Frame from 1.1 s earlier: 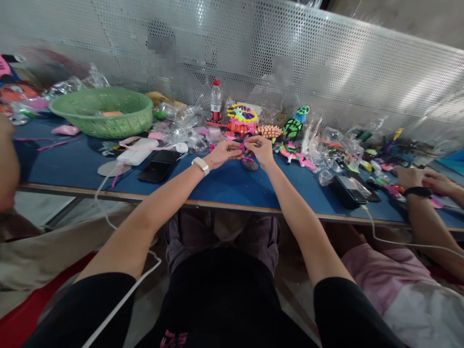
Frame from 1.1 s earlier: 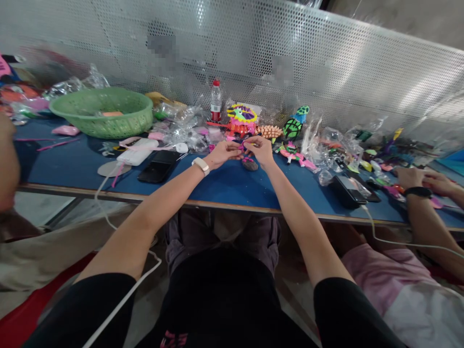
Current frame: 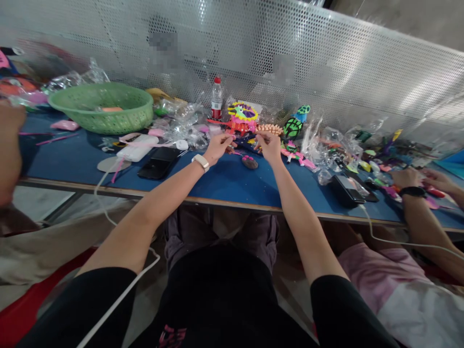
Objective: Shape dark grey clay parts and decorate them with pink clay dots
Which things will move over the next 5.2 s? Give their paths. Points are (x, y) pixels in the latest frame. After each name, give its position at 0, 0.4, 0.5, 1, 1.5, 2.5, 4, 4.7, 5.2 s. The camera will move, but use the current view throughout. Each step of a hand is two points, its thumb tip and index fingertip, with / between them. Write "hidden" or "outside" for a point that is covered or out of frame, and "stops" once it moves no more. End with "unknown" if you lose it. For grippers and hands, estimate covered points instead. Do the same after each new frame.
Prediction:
dark grey clay piece with pink dots: (249, 161) (249, 161) (249, 161) (249, 161) (249, 161) (249, 161) (241, 146) (241, 145) (238, 145)
left hand: (235, 136)/(234, 139) (236, 134)/(232, 145) (234, 132)/(233, 142) (239, 141)/(235, 143) (238, 151)/(245, 151) (242, 152)/(239, 155) (235, 140)/(236, 142) stops
right hand: (253, 129)/(253, 132) (244, 137)/(251, 147) (244, 138)/(252, 147) (247, 151)/(255, 159) (260, 158)/(265, 168) (242, 162)/(247, 157) (238, 143)/(242, 140) (235, 141)/(242, 141) (232, 144)/(239, 141)

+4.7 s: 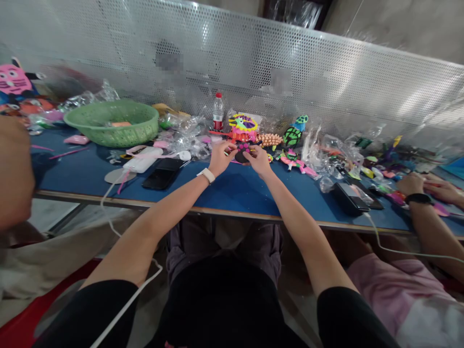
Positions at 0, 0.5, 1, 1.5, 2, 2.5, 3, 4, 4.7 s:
left hand: (238, 150)/(236, 151) (236, 149)/(236, 150) (239, 147)/(236, 149) (238, 148)/(236, 150) (241, 149)/(239, 150) (243, 150)/(241, 153) (240, 146)/(235, 151) (240, 155)/(236, 143) (243, 159)/(243, 143)
right hand: (237, 151)/(243, 150) (234, 154)/(241, 151) (235, 153)/(241, 149) (235, 155)/(240, 150) (239, 147)/(242, 148) (237, 148)/(242, 151) (250, 162)/(247, 154) (244, 154)/(245, 150) (243, 154)/(240, 152)

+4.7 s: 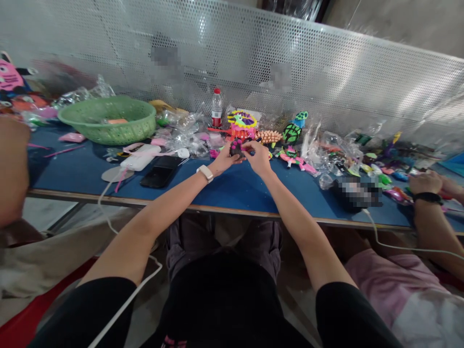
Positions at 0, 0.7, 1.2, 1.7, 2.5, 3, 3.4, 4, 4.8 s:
dark grey clay piece with pink dots: (236, 150) (237, 159) (238, 166) stops
left hand: (242, 156)/(242, 140) (239, 157)/(239, 151) (239, 157)/(242, 148) (239, 152)/(242, 154) (237, 152)/(231, 157) (237, 156)/(232, 160) (236, 160)/(238, 158) (238, 159)/(238, 159) (241, 173)/(239, 164)
right hand: (242, 151)/(239, 149) (242, 147)/(242, 144) (238, 145)/(241, 149) (233, 148)/(237, 154) (247, 149)/(248, 152) (244, 157)/(247, 163) (248, 173)/(255, 172) (233, 157)/(238, 158) (246, 149)/(246, 149)

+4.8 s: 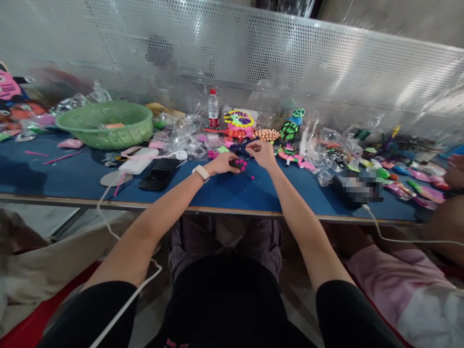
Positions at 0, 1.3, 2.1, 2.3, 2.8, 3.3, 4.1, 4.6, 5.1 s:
dark grey clay piece with pink dots: (238, 164) (233, 151) stops
left hand: (240, 172)/(237, 164) (244, 160)/(239, 154) (243, 159)/(239, 154) (244, 160)/(240, 155) (243, 161)/(240, 156) (244, 159)/(242, 152) (239, 150)/(239, 151) (241, 150)/(236, 153) unknown
right hand: (244, 148)/(244, 148) (236, 153)/(233, 154) (239, 154)/(234, 151) (239, 153)/(234, 151) (238, 153)/(234, 154) (235, 149)/(239, 145) (234, 150)/(238, 146) (235, 148)/(237, 148) (235, 149)/(240, 151)

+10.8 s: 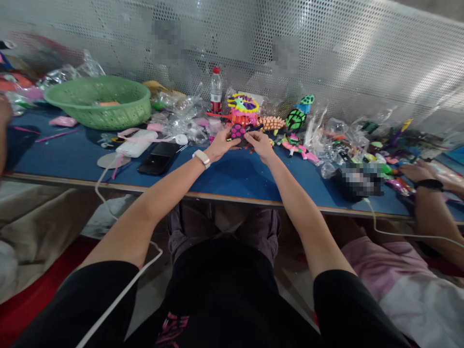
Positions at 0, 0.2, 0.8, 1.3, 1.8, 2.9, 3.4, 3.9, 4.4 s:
dark grey clay piece with pink dots: (239, 134) (239, 133) (245, 154) (247, 161) stops
magenta clay in clear wrapper: (212, 138) (212, 138) (224, 138) (233, 139) (236, 137) (234, 138) (232, 138) hidden hidden
left hand: (243, 141)/(241, 131) (244, 140)/(241, 132) (225, 148)/(226, 136) (233, 145)/(237, 132) (237, 142)/(243, 129) (243, 143)/(240, 140) (240, 139)/(237, 143) (238, 138)/(236, 142) (242, 134)/(236, 137)
right hand: (239, 131)/(241, 138) (237, 132)/(240, 139) (239, 147)/(250, 155) (240, 141)/(242, 144) (240, 132)/(245, 136) (233, 137)/(242, 143) (236, 140)/(243, 143) (241, 140)/(235, 137) (235, 146)/(232, 135)

